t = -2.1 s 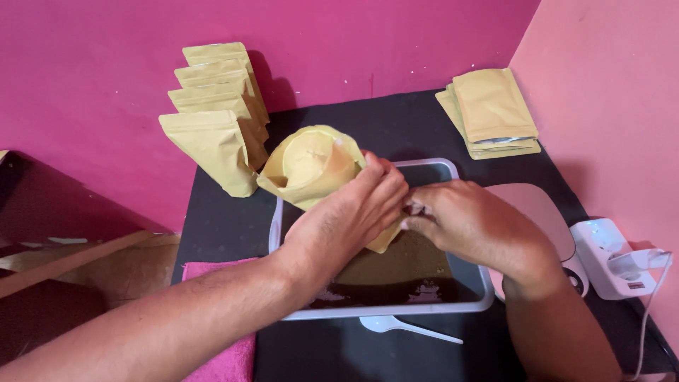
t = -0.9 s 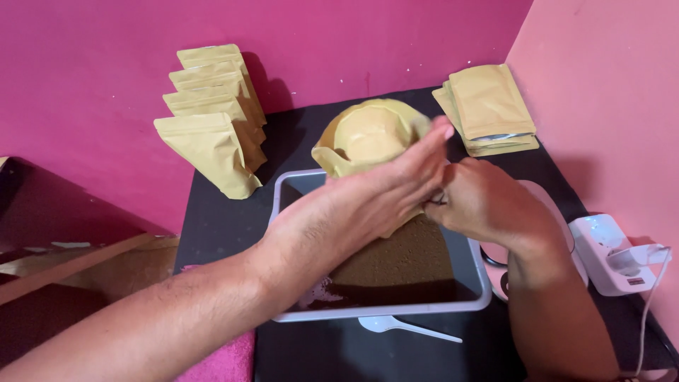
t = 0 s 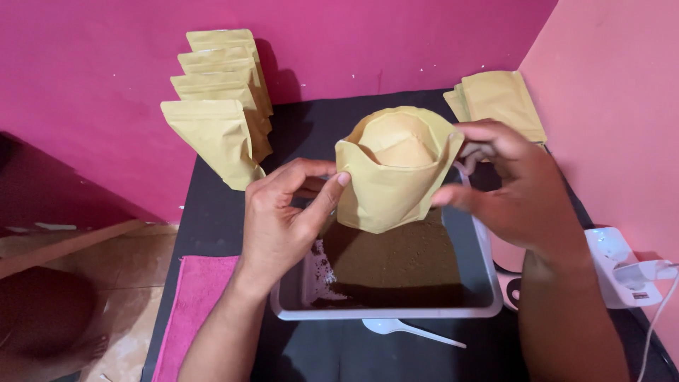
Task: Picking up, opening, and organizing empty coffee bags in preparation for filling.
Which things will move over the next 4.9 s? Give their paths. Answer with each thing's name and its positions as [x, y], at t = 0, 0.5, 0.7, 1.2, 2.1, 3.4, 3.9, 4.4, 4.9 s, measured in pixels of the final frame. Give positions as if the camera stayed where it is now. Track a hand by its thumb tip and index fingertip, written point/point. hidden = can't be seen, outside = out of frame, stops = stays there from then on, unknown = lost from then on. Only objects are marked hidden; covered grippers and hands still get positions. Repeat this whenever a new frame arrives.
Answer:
kraft paper coffee pouch: [393, 173] [390, 184] [394, 197] [344, 156] [515, 100] stops
kraft paper coffee pouch: [217, 141] [217, 141] [217, 141] [217, 141] [217, 141] [344, 184] [366, 212] [370, 222] [387, 236]
left hand: [342, 179]/[340, 177] [338, 171]/[334, 173] [334, 175]/[328, 177] [250, 147]/[240, 145] [182, 123]/[127, 105] [344, 223]/[310, 124] [362, 244]/[349, 144] [365, 251]/[362, 142] [404, 297]/[373, 233]
right hand: [438, 200]/[455, 132] [447, 165]/[454, 164] [463, 164]/[475, 163] [428, 222]/[422, 163] [584, 102]/[602, 108] [422, 184]/[393, 162] [407, 206]/[391, 203] [402, 229]/[374, 208] [402, 226]/[383, 221]

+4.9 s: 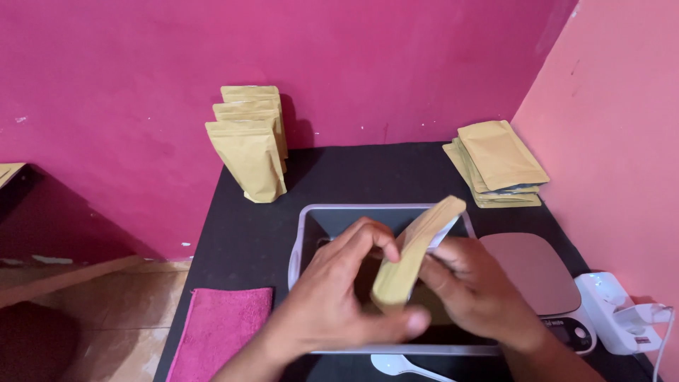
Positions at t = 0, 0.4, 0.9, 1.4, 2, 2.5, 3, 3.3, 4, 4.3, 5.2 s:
kraft paper coffee pouch: [412, 258] [391, 276] [426, 273] [389, 237] [379, 223] [390, 212] [395, 199] [405, 203] [395, 213] [399, 220] [407, 224]
left hand: [420, 321]/[390, 263] [357, 244]/[345, 263] [415, 317]/[407, 196] [346, 242]/[384, 199] [387, 235]/[420, 214] [376, 235]/[436, 206] [384, 226]/[457, 204] [343, 182]/[474, 208] [347, 201]/[344, 193] [356, 213]/[354, 215] [365, 236]/[357, 205]
right hand: [414, 259]/[394, 257] [430, 264]/[427, 294] [465, 271]/[493, 286] [486, 218]/[485, 216] [417, 261]/[447, 258] [426, 240]/[441, 248] [432, 241]/[439, 245] [431, 244]/[451, 248] [430, 248]/[431, 215] [440, 213]/[441, 211] [471, 204]/[477, 207]

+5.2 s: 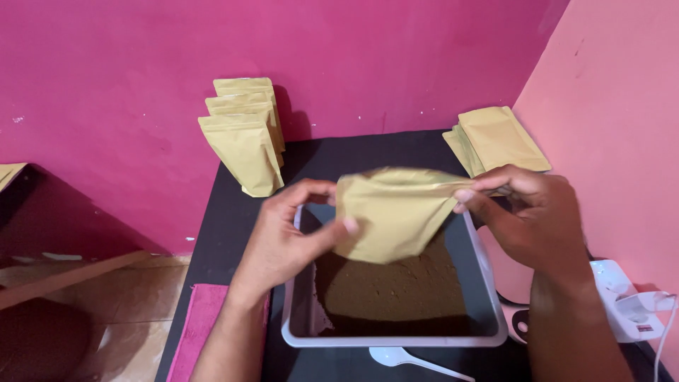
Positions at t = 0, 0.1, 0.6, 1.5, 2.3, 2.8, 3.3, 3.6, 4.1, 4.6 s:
kraft paper coffee pouch: [395, 215] [400, 204] [348, 162] [488, 156] [461, 151] stops
kraft paper coffee pouch: [245, 154] [245, 154] [245, 154] [245, 154] [245, 154] [238, 169] [322, 164] [447, 305] [418, 261] [435, 269]
left hand: [353, 227]/[346, 197] [364, 231]/[346, 237] [351, 201]/[349, 193] [234, 168]/[206, 141] [237, 140]/[190, 121] [205, 147]/[217, 152] [328, 160]/[330, 161] [433, 250]/[426, 259] [443, 229]/[426, 240] [441, 217]/[441, 229]
right hand: [462, 193]/[469, 196] [474, 190]/[488, 196] [433, 201]/[423, 216] [500, 191]/[497, 203] [520, 171]/[515, 152] [530, 190]/[522, 160] [458, 239]/[450, 201] [455, 247]/[453, 224] [478, 246]/[469, 247] [461, 260]/[462, 255]

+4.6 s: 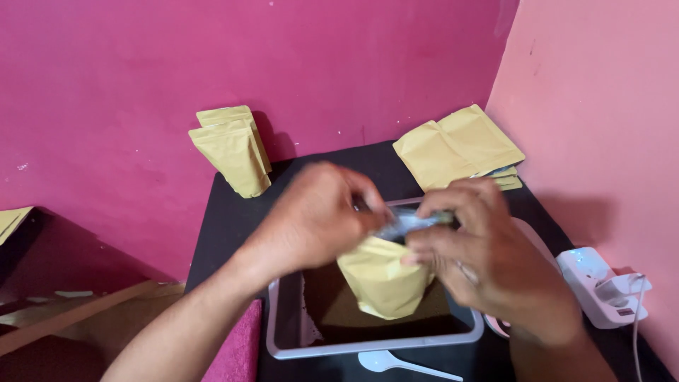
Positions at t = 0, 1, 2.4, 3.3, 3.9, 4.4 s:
kraft paper coffee pouch: [390, 267] [352, 254] [343, 205] [348, 200] [354, 217] [353, 234]
left hand: [389, 219]/[391, 230] [320, 287]/[346, 214] [316, 239]/[401, 205] [313, 222]/[311, 211] [311, 218]/[311, 222] [318, 228]/[311, 198]
right hand: [413, 257]/[412, 252] [407, 247]/[404, 244] [394, 233]/[404, 235] [392, 225]/[387, 232] [403, 203]/[417, 216] [406, 204]/[406, 212]

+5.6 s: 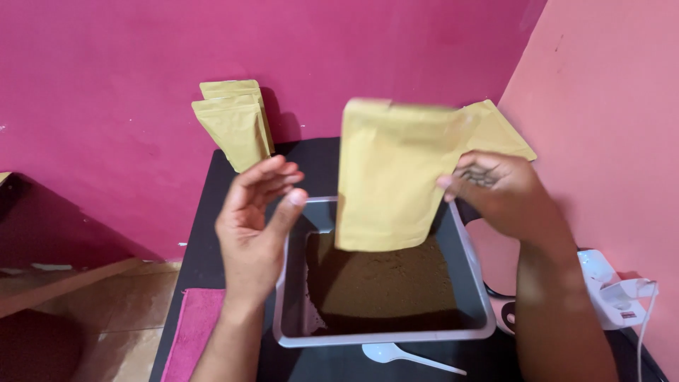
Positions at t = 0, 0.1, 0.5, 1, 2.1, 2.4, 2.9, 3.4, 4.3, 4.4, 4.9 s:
kraft paper coffee pouch: [397, 175] [418, 154] [477, 129] [471, 144] stops
kraft paper coffee pouch: [234, 132] [234, 132] [234, 132] [234, 132] [241, 152] [324, 129] [401, 231] [366, 281] [401, 299] [415, 290] [394, 258]
left hand: [301, 195]/[279, 163] [283, 190]/[265, 161] [225, 176]/[205, 153] [190, 171]/[179, 149] [207, 127]/[220, 132] [307, 103]/[293, 113] [385, 215]/[367, 230] [345, 268]/[339, 287] [324, 325]/[397, 243] [390, 372]/[422, 228] [354, 303]/[378, 216]
right hand: [441, 180]/[452, 190] [461, 160]/[466, 156] [516, 126]/[512, 126] [474, 149]/[472, 137] [530, 181]/[533, 154] [466, 233]/[472, 174] [408, 301]/[441, 160] [385, 333]/[395, 194] [451, 259]/[452, 259] [463, 247]/[469, 242] [455, 245]/[455, 246]

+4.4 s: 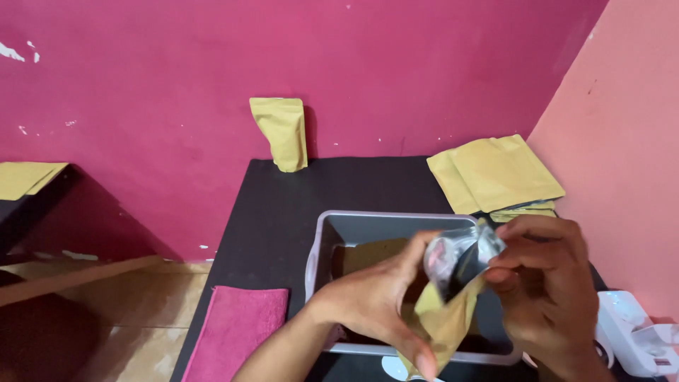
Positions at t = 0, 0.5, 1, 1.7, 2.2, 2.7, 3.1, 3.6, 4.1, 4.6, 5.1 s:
kraft paper coffee pouch: [448, 299] [425, 270] [359, 232] [406, 209] [409, 206] [412, 202] [415, 198] [407, 203] [405, 201] [423, 214] [427, 213]
left hand: [426, 367]/[457, 243] [386, 308]/[413, 230] [382, 233]/[398, 216] [419, 249]/[480, 249] [401, 239]/[454, 232] [364, 259]/[413, 237] [411, 241]/[493, 229] [390, 239]/[379, 211] [369, 232]/[367, 232] [376, 238]/[374, 237] [366, 226]/[364, 230]
right hand: [496, 263]/[501, 259] [488, 261]/[486, 264] [442, 234]/[418, 212] [468, 258]/[467, 251] unknown

